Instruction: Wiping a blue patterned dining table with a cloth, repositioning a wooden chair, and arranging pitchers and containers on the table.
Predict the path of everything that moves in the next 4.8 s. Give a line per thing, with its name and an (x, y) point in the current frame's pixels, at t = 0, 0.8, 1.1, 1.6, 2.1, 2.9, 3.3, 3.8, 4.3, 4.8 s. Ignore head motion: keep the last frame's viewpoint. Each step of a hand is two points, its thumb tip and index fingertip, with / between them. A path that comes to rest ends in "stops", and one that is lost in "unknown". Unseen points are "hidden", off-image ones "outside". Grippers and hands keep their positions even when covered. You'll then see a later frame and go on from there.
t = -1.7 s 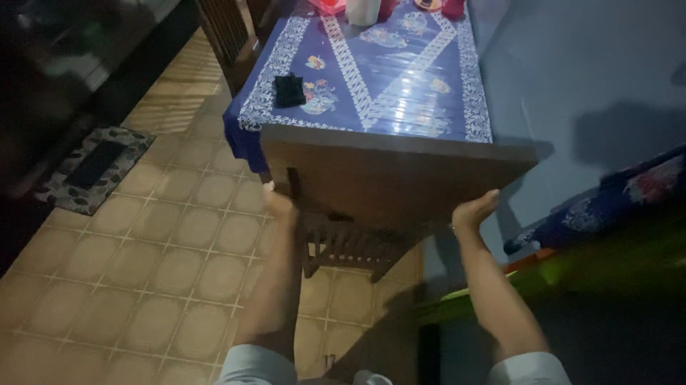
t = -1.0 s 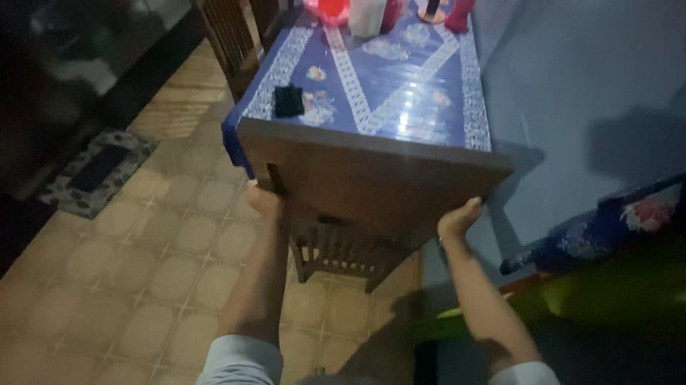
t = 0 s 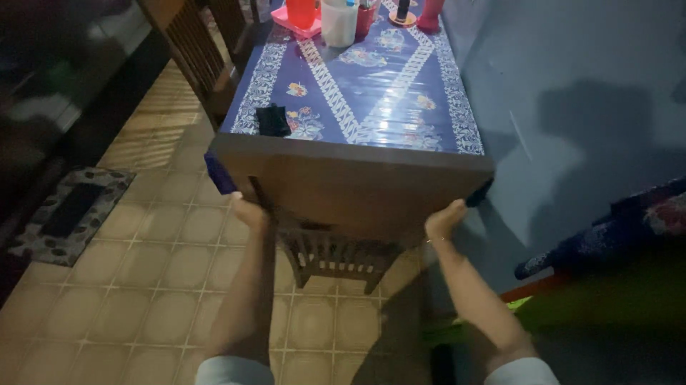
wooden chair: (345, 203) (357, 207) (342, 202) (343, 192) (362, 197) (329, 188) (339, 187) (339, 182) (336, 190) (331, 187)
left hand: (239, 197)/(249, 198) (247, 201)/(258, 204) (247, 183)/(245, 195) (240, 179)/(242, 183) (260, 185)/(261, 187) (223, 173)/(231, 168) (247, 166)/(244, 178) (243, 163)/(239, 173) (238, 174)/(237, 181) (239, 167)/(237, 180)
right hand: (462, 200)/(453, 207) (468, 187)/(460, 202) (451, 193)/(449, 204) (446, 184)/(442, 190) (475, 174)/(462, 183) (436, 179)/(430, 191) (439, 176)/(435, 189) (442, 171)/(439, 183) (436, 172)/(431, 184) (434, 173)/(431, 187)

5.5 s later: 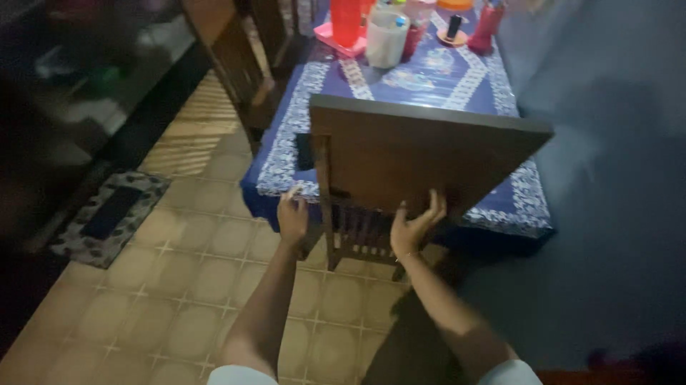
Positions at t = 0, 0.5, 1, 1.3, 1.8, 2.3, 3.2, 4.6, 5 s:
translucent plastic jug: (386, 40) (386, 40) (386, 40) (386, 40) (386, 40) (386, 40) (386, 40) (408, 5) outside
white bottle with blue cap: (399, 26) (399, 26) (399, 26) (399, 26) (399, 26) (399, 26) (399, 26) (399, 26) outside
left hand: (298, 196)/(297, 186) (275, 195)/(266, 173) (278, 134)/(275, 115) (275, 103)/(274, 85) (268, 75)/(271, 60) (276, 56)/(282, 42) (338, 36)/(348, 27) outside outside
right hand: (406, 201)/(433, 189) (298, 189)/(295, 164) (284, 132)/(289, 106) (283, 100)/(289, 78) (276, 75)/(287, 56) (280, 62)/(292, 47) (335, 36)/(348, 29) (394, 12)/(404, 8) outside

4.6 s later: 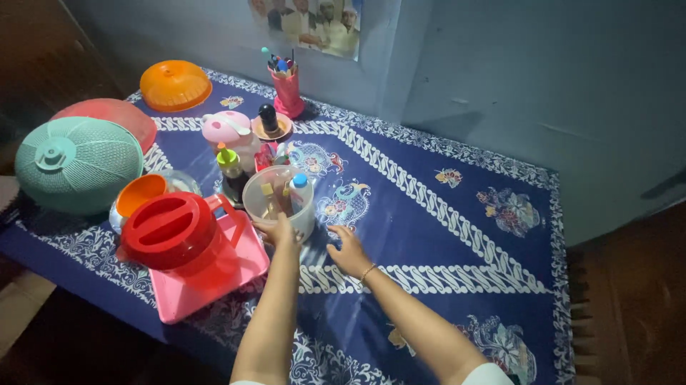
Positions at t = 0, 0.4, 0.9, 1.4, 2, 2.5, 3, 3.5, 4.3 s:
translucent plastic jug: (280, 205) (310, 198) (391, 252) (395, 257) (389, 255) stops
small yellow-capped bottle of red liquid: (272, 198) (272, 198) (341, 222) (399, 242) (403, 213) (391, 214) (392, 229) stops
white bottle with blue cap: (299, 191) (331, 191) (362, 223) (406, 269) stops
left hand: (283, 210)/(247, 219) (299, 212)/(282, 199) (362, 253)/(361, 230) (366, 248)/(360, 236) (356, 242)/(354, 237) (354, 234)/(351, 218) (379, 239)/(382, 222) (379, 244)/(382, 227) (379, 246)/(387, 228)
right hand: (329, 246)/(329, 227) (341, 215)/(338, 201) (375, 242)/(373, 238) (377, 263)/(375, 260) (392, 224)/(378, 212) (383, 225)/(398, 197) (387, 242)/(393, 220) (390, 239)/(399, 219) (408, 267)/(407, 250)

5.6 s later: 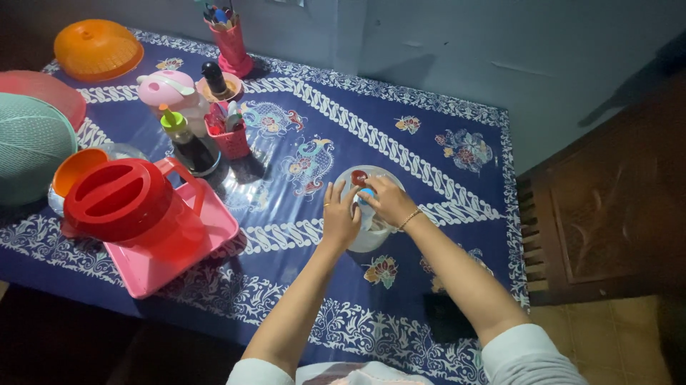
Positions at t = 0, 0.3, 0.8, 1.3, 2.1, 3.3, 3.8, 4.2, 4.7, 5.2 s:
translucent plastic jug: (368, 210) (368, 210) (378, 204) (376, 201) (395, 151) (419, 75) (428, 66) stops
small yellow-capped bottle of red liquid: (359, 180) (359, 180) (359, 180) (359, 180) (390, 123) (415, 47) (425, 39) stops
white bottle with blue cap: (366, 204) (371, 205) (371, 205) (371, 205) (392, 147) (417, 66) (425, 58) stops
left hand: (356, 206)/(357, 186) (357, 207)/(351, 184) (363, 211)/(336, 195) (360, 214)/(338, 193) (381, 150)/(360, 133) (405, 64)/(394, 57) (413, 53)/(404, 48) (417, 52)/(407, 47) (395, 77)/(385, 67) (358, 137)/(346, 126)
right hand: (361, 195)/(364, 182) (379, 194)/(384, 180) (399, 212)/(417, 206) (397, 215)/(404, 201) (414, 160)/(417, 150) (437, 77)/(440, 70) (444, 70)/(454, 66) (447, 68)/(456, 67) (431, 85)/(448, 82) (369, 123)/(377, 109)

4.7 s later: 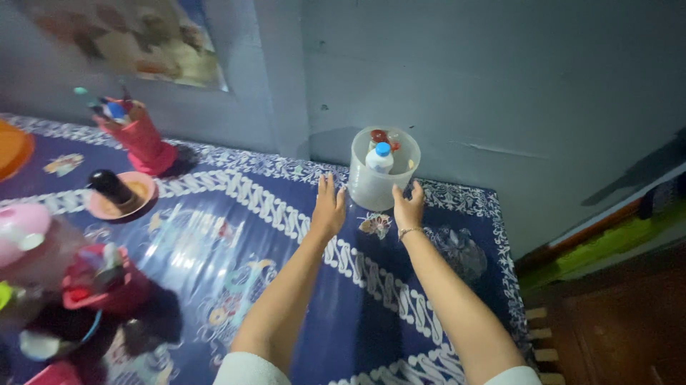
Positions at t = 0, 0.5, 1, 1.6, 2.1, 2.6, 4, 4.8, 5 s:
red cutlery basket: (105, 280) (105, 280) (105, 280) (126, 272) (128, 274) (169, 253) (336, 152) (346, 159) (346, 159)
left hand: (342, 191)/(330, 175) (292, 297)/(276, 278) (132, 370)/(115, 348) (97, 314)/(86, 300) (101, 296)/(88, 290) (130, 283)/(121, 271) (307, 176)/(309, 149) (292, 211)/(290, 182) (269, 238)/(264, 212)
right hand: (395, 186)/(416, 180) (311, 263)/(321, 241) (162, 351)/(160, 328) (162, 273)/(169, 259) (145, 270)/(146, 265) (202, 254)/(196, 251) (352, 156)/(352, 159) (317, 206)/(323, 194) (294, 228)/(298, 212)

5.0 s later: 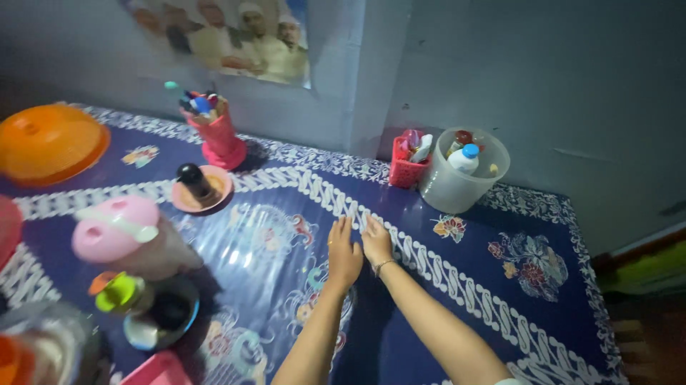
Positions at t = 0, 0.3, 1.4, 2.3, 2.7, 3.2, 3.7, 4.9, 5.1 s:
pink tray with red pitcher: (155, 371) (155, 371) outside outside outside outside outside outside outside
left hand: (355, 244)/(349, 217) (310, 293)/(298, 265) outside outside outside outside outside outside outside
right hand: (365, 232)/(368, 215) (324, 272)/(322, 255) outside outside/(237, 374) (240, 371)/(242, 353) (239, 361)/(240, 349) (240, 373)/(238, 361) outside/(248, 376) outside/(248, 377)

